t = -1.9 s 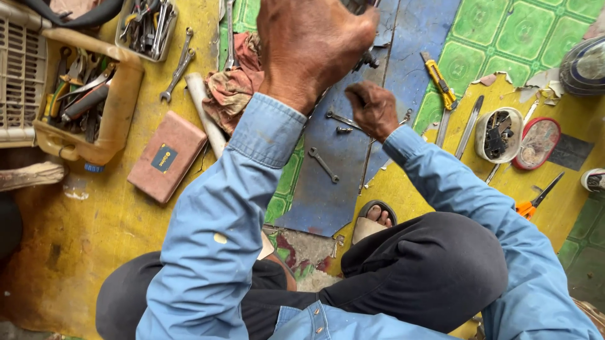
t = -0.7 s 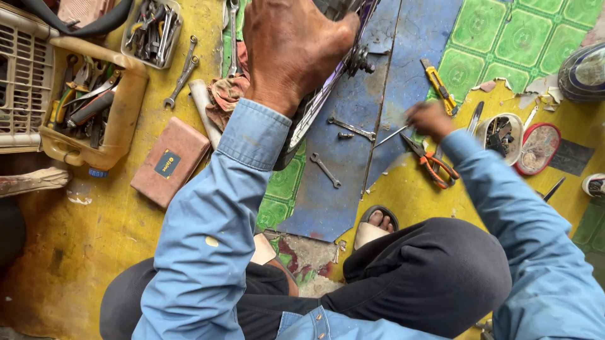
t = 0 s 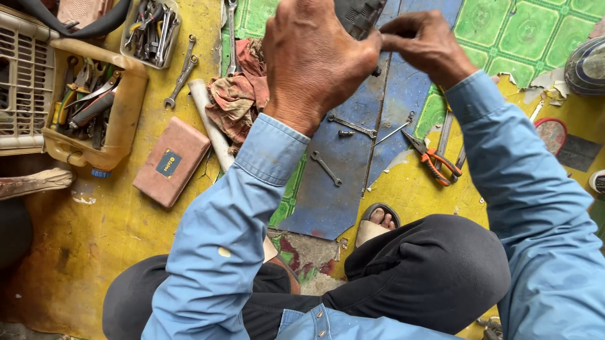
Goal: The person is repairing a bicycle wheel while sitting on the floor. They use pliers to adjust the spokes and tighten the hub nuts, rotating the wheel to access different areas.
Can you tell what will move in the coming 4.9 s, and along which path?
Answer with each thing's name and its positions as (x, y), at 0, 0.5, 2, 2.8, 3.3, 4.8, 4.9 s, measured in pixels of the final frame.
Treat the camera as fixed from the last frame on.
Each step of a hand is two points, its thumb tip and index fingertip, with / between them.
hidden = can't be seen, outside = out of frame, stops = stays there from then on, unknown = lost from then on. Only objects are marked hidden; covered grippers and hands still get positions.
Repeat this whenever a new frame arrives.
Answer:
bicycle wheel with black tire: (359, 19) (353, 18) (326, 27) (351, 24) (341, 23) (357, 22) (356, 22)
left hand: (372, 33)/outside (366, 27)/outside (338, 33)/outside (369, 39)/(334, 1) (355, 34)/(318, 5) (378, 35)/(338, 5) (375, 36)/(336, 7)
right hand: (383, 36)/(383, 29) (414, 15)/(416, 18) (443, 4)/(438, 5) (374, 33)/(375, 41) outside (381, 39)/(385, 48) (376, 60)/(379, 60)

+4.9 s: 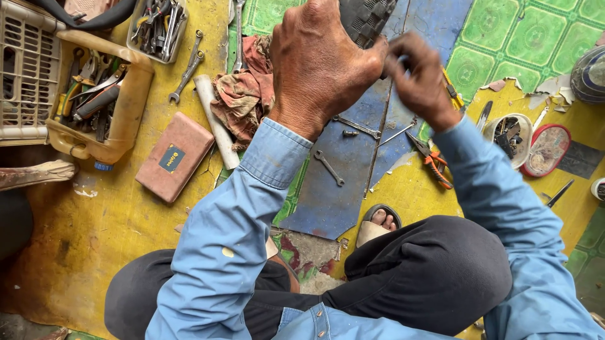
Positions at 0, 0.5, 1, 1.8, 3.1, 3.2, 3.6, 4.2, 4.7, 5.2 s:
bicycle wheel with black tire: (365, 22) (367, 19) (363, 19) (362, 20) (365, 21) (364, 20) (363, 19) (349, 20) (364, 20) (374, 20)
left hand: (383, 37)/(345, 7) (380, 33)/outside (376, 32)/outside (373, 30)/outside (378, 30)/outside (377, 31)/outside (373, 30)/outside (359, 25)/outside (375, 31)/outside (387, 32)/outside
right hand: (381, 61)/(385, 61) (379, 87)/(379, 82) (464, 2)/(464, 18) (406, 36)/(401, 55) (363, 129)/(354, 121) (384, 95)/(376, 88) (385, 114)/(369, 115) (579, 70)/(580, 63) (387, 62)/(379, 54) (400, 64)/(398, 70)

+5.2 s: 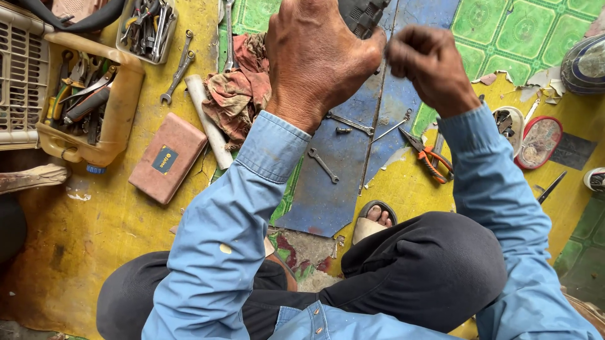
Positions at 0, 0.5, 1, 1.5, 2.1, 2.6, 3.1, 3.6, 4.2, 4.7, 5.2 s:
bicycle wheel with black tire: (363, 16) (355, 14) (355, 15) (360, 15) (350, 15) (350, 14) (371, 23) (379, 21) (363, 19) (370, 21) (354, 20)
left hand: (376, 28)/outside (367, 27)/(332, 1) (367, 23)/outside (373, 27)/outside (361, 23)/(328, 6) (359, 21)/outside (383, 40)/(352, 1) (386, 44)/(357, 6) (382, 31)/(345, 0) (387, 34)/(352, 3) (370, 33)/(331, 2)
right hand: (391, 60)/(390, 66) (349, 90)/(348, 73) (343, 102)/(347, 113) outside (391, 107)/(399, 112) (497, 23)/(496, 33) (382, 43)/(380, 45) (342, 98)/(343, 83) (463, 1)/(455, 10) (389, 35)/(388, 20) (374, 46)/(372, 44)

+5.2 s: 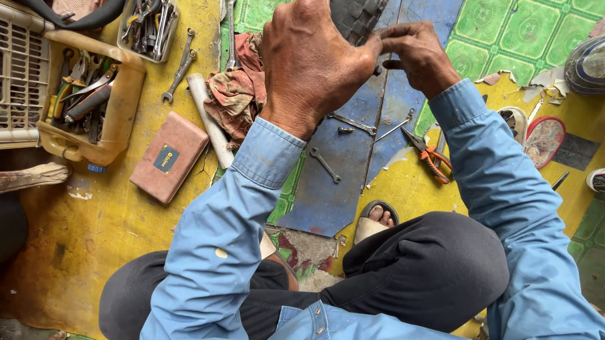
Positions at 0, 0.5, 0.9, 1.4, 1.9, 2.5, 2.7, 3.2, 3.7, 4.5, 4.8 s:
bicycle wheel with black tire: (357, 19) (367, 21) (370, 19) (372, 21) (364, 21) (364, 21) (359, 22) (358, 22) (347, 20) (352, 23) (364, 24)
left hand: (374, 32)/(334, 1) (382, 35)/(345, 2) (388, 36)/outside (391, 34)/(352, 5) (379, 36)/(342, 2) (381, 37)/(341, 4) (375, 33)/outside (373, 30)/(338, 7) (361, 21)/(327, 9) (370, 37)/(331, 8) (384, 40)/(342, 14)
right hand: (377, 45)/(374, 43) (383, 40)/(380, 39) (362, 61)/(358, 67) (400, 27)/(393, 34) (389, 41)/(373, 45) (375, 49)/(366, 52) (364, 57)/(362, 68) (343, 98)/(342, 101) (366, 113)/(366, 117) (377, 51)/(376, 47) (391, 46)/(387, 43)

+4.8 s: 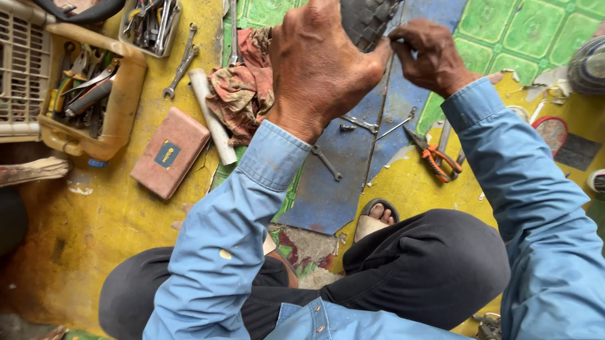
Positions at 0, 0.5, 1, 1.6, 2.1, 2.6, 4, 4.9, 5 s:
bicycle wheel with black tire: (368, 21) (350, 12) (343, 15) (351, 11) (357, 12) (364, 10) (362, 13) (355, 54) (367, 54)
left hand: (388, 37)/(346, 10) (365, 18)/(330, 1) (364, 7)/outside (363, 17)/outside (369, 18)/(335, 4) (378, 19)/outside (381, 9)/(345, 12) outside/(339, 12) outside/(346, 16)
right hand: (394, 44)/(390, 41) (346, 143)/(333, 143) (432, 65)/(443, 36) (351, 77)/(351, 81) (348, 98)/(348, 104) (359, 89)/(359, 88) (368, 89)/(366, 91) (418, 142)/(429, 132) (419, 155)/(433, 138)

